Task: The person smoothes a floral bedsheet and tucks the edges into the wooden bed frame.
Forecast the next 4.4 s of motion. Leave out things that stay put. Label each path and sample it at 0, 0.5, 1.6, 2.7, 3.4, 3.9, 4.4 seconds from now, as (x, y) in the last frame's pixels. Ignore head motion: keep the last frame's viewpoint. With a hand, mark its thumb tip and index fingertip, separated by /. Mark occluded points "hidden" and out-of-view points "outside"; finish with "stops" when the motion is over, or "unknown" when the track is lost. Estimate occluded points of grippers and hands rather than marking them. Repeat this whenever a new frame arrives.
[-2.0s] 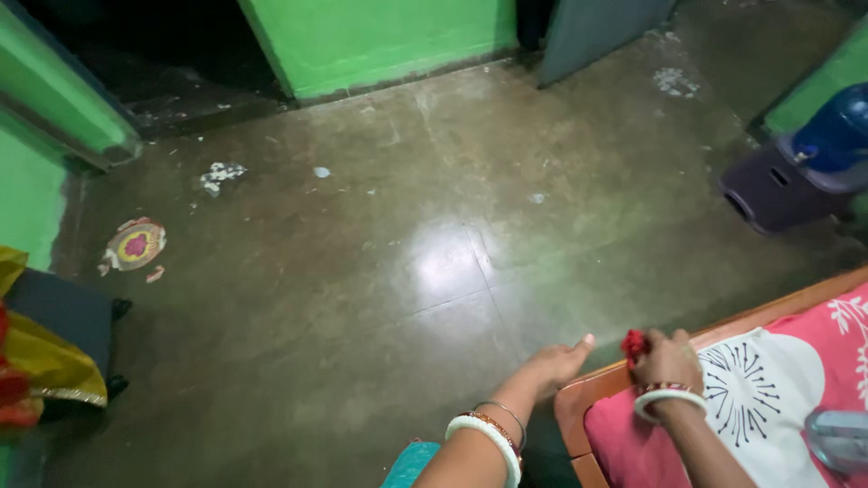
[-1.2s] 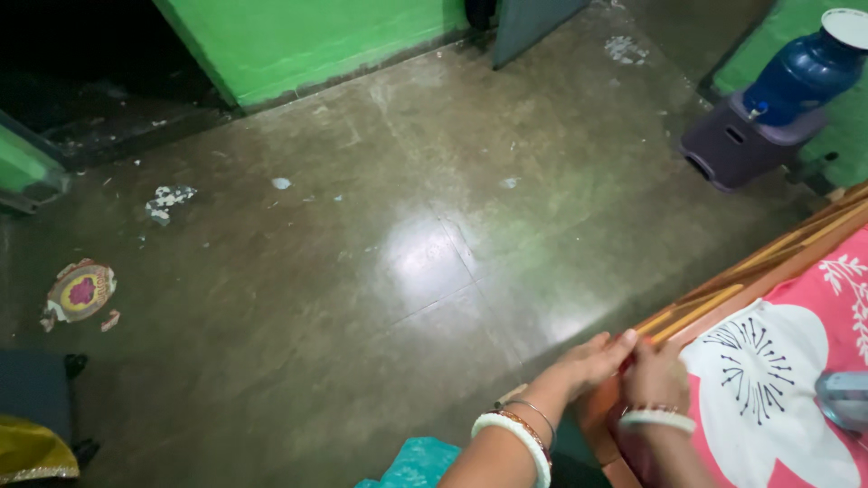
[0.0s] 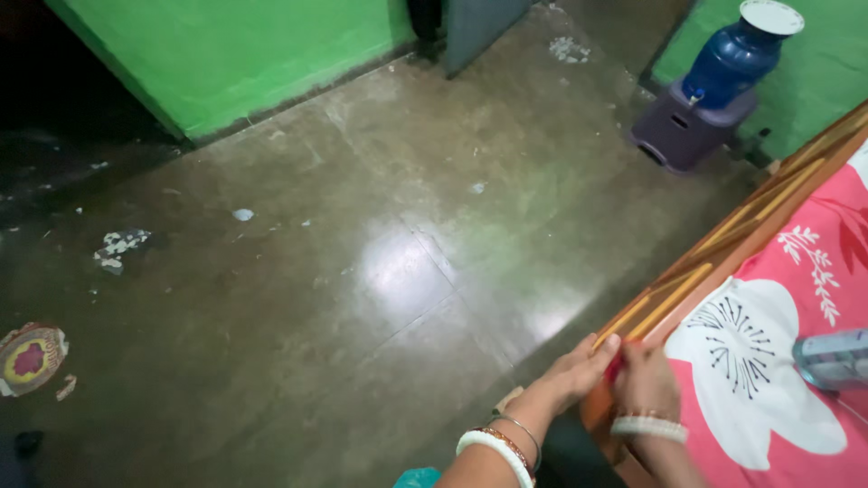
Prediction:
small red cloth: (616, 363) (634, 316) (685, 305) (620, 316) (621, 345) (601, 360) (584, 310)
left hand: (617, 335)/(591, 333) (622, 322)/(598, 325) (665, 302)/(661, 309) (637, 302)/(620, 306) (599, 275)/(596, 290) (582, 320)/(623, 310) (604, 271)/(645, 298)
right hand: (619, 361)/(621, 348) (642, 326)/(647, 311) (691, 311)/(701, 297) (619, 329)/(631, 340) (621, 357)/(640, 349) (581, 368)/(615, 373) (570, 314)/(600, 314)

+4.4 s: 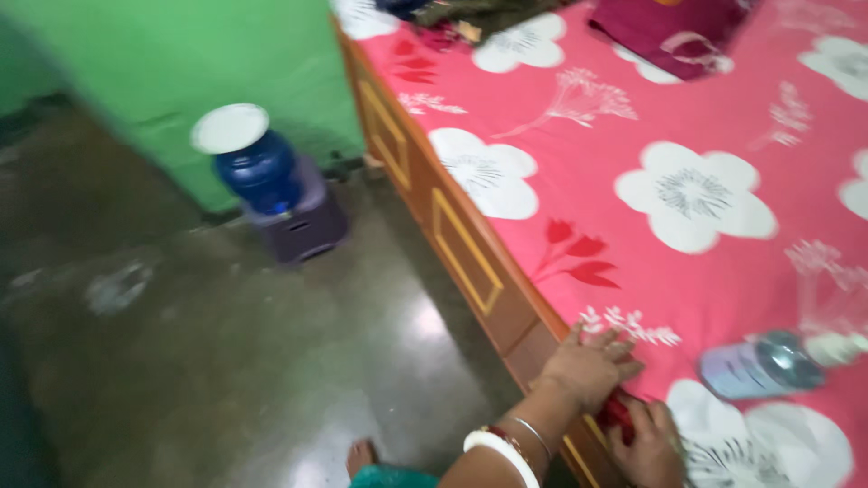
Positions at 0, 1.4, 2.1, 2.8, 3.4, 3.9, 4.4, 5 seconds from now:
small red cloth: (616, 412) (598, 345) (564, 316) (632, 373) (658, 404) (740, 478) (721, 481) (683, 465)
left hand: (606, 402)/(650, 368) (586, 311)/(623, 319) (591, 313)/(616, 332) (607, 317)/(647, 331) (645, 345)/(676, 362) (650, 315)/(685, 325) (645, 321)/(682, 336) (640, 316)/(673, 330)
right hand: (621, 431)/(627, 398) (595, 357)/(614, 349) (562, 311)/(584, 321) (620, 362)/(637, 374) (645, 391)/(664, 405) (734, 473)/(759, 487) (714, 472)/outside (671, 448)/(688, 469)

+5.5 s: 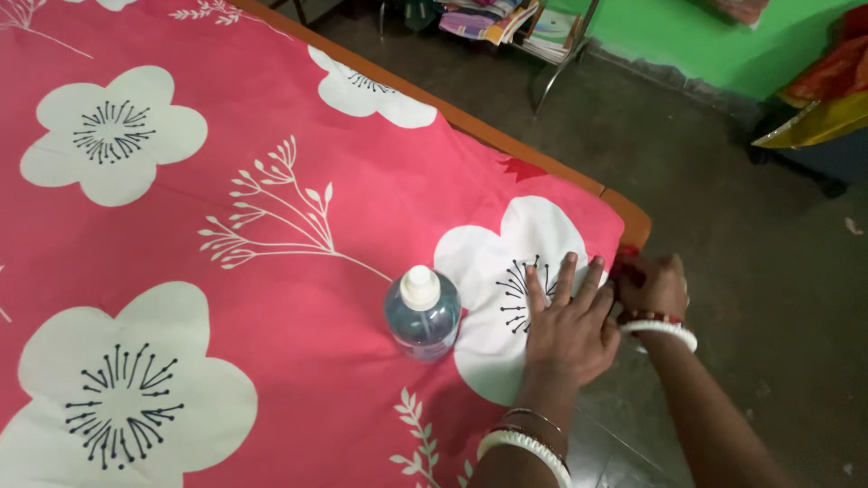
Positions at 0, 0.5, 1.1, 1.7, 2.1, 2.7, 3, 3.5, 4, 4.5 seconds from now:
small red cloth: (625, 263) (629, 260) (625, 263) (625, 280) (646, 251) (658, 266) (644, 307) (638, 321) (657, 287) (663, 269)
left hand: (610, 328)/(604, 302) (605, 325)/(608, 283) (610, 323)/(610, 279) (605, 323)/(611, 282) (611, 332)/(616, 288) (637, 337)/(625, 293) (636, 337)/(626, 293) (647, 347)/(623, 296) (651, 349)/(624, 297) (654, 356)/(621, 299)
right hand: (625, 276)/(627, 259) (619, 272)/(631, 256) (616, 281)/(626, 264) (618, 298)/(626, 278) (637, 262)/(646, 246) (651, 281)/(661, 263) (637, 329)/(645, 310) (628, 342)/(638, 325) (645, 300)/(658, 286) (654, 275)/(666, 261)

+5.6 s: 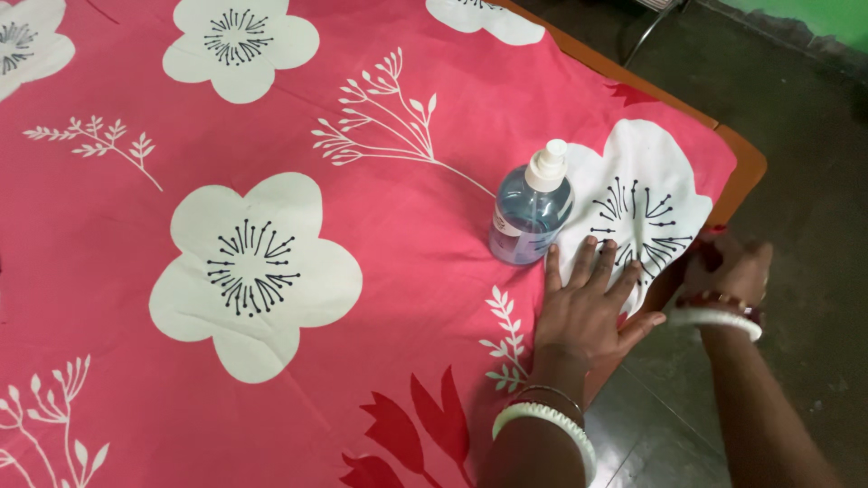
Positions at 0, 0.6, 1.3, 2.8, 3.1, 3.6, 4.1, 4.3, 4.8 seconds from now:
small red cloth: (709, 247) (718, 271) (736, 271) (706, 302) (710, 300) (700, 319) (783, 242) (769, 260) (810, 204)
left hand: (663, 319)/(634, 259) (671, 339)/(641, 274) (676, 347)/(647, 283) (683, 352)/(648, 285) (687, 353)/(653, 289) (681, 341)/(650, 296) (742, 336)/(728, 271) (727, 324)/(729, 268) (712, 299)/(735, 253)
right hand: (697, 251)/(719, 240) (700, 276)/(738, 276) (710, 282)/(727, 270) (686, 312)/(703, 303) (693, 318)/(703, 304) (680, 336)/(697, 320) (774, 248)/(817, 241) (750, 268)/(769, 254) (797, 213)/(848, 213)

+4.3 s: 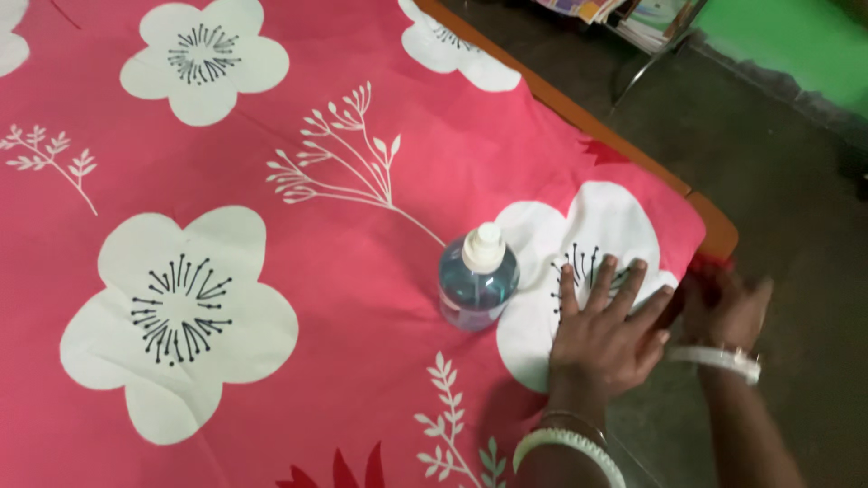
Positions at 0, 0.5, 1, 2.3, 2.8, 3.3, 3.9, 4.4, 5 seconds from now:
small red cloth: (708, 272) (742, 218) (716, 258) (726, 207) (700, 174) (729, 238) (723, 272) (722, 282) (708, 262)
left hand: (670, 340)/(668, 286) (656, 316)/(673, 271) (654, 316)/(672, 269) (647, 291)/(656, 255) (648, 294)/(658, 256) (668, 303)/(680, 258) (709, 314)/(691, 259) (712, 327)/(693, 267) (700, 350)/(670, 272)
right hand: (692, 281)/(708, 267) (731, 226)/(775, 224) (702, 281)/(713, 269) (715, 227)/(727, 218) (706, 188)/(704, 181) (726, 264)/(731, 258) (709, 296)/(718, 288) (718, 298)/(731, 299) (692, 279)/(713, 268)

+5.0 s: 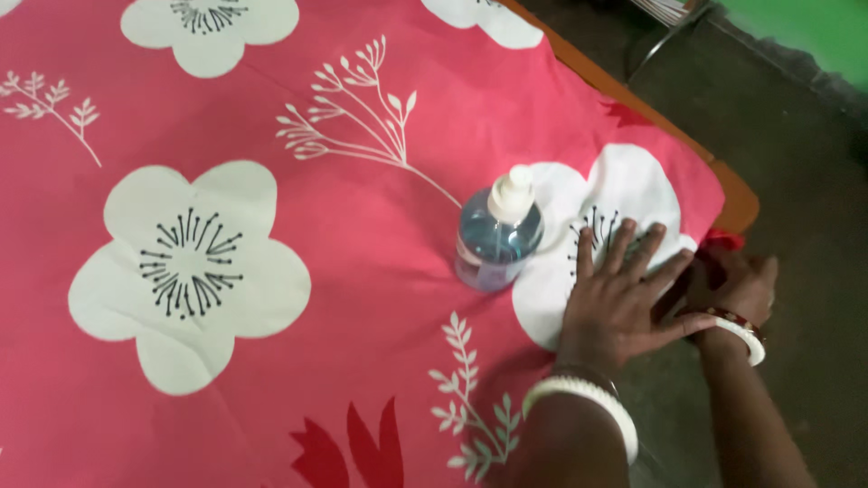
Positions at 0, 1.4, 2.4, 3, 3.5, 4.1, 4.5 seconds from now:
small red cloth: (719, 248) (567, 390) (629, 301) (630, 292) (586, 360) (578, 376) (614, 312)
left hand: (702, 331)/(679, 251) (534, 384)/(545, 334) (549, 381)/(546, 330) (554, 371)/(546, 320) (560, 374)/(550, 320) stops
right hand: (701, 265)/(724, 254) (556, 411)/(566, 397) (640, 300)/(643, 297) (617, 302)/(650, 295) (568, 389)/(578, 371) (557, 398)/(569, 382) (602, 323)/(618, 319)

